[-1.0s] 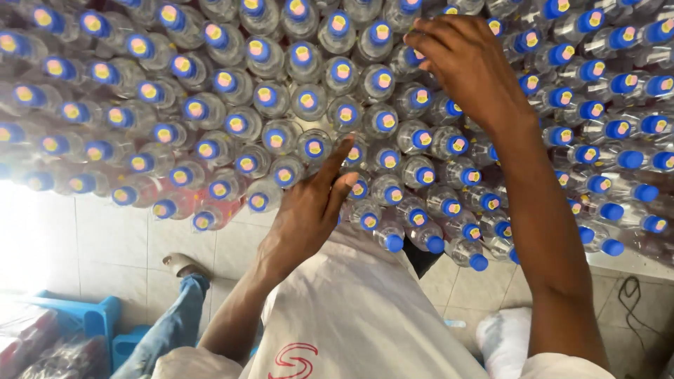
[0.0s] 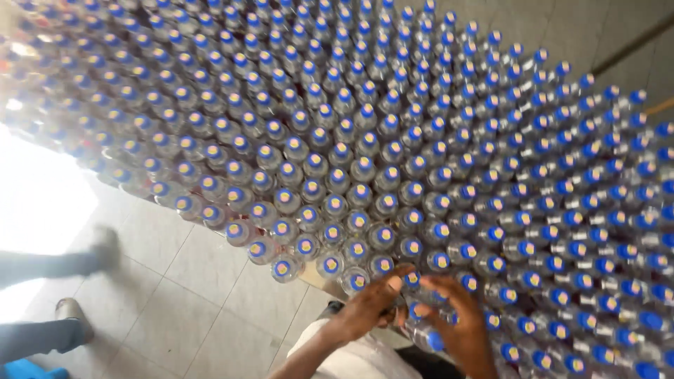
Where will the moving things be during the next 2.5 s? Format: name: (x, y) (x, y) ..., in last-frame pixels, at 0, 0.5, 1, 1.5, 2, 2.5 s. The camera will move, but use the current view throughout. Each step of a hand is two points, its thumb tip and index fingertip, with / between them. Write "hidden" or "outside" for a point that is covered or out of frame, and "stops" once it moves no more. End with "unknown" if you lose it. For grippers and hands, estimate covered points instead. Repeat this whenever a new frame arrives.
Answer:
small clear sticker strip: (401, 302) (422, 327) (444, 352) (465, 377) outside (528, 344)
left hand: (397, 282)/(415, 270) (405, 319)/(404, 270) (413, 356)/(429, 341) (478, 374)/outside outside (518, 336)/(519, 366)

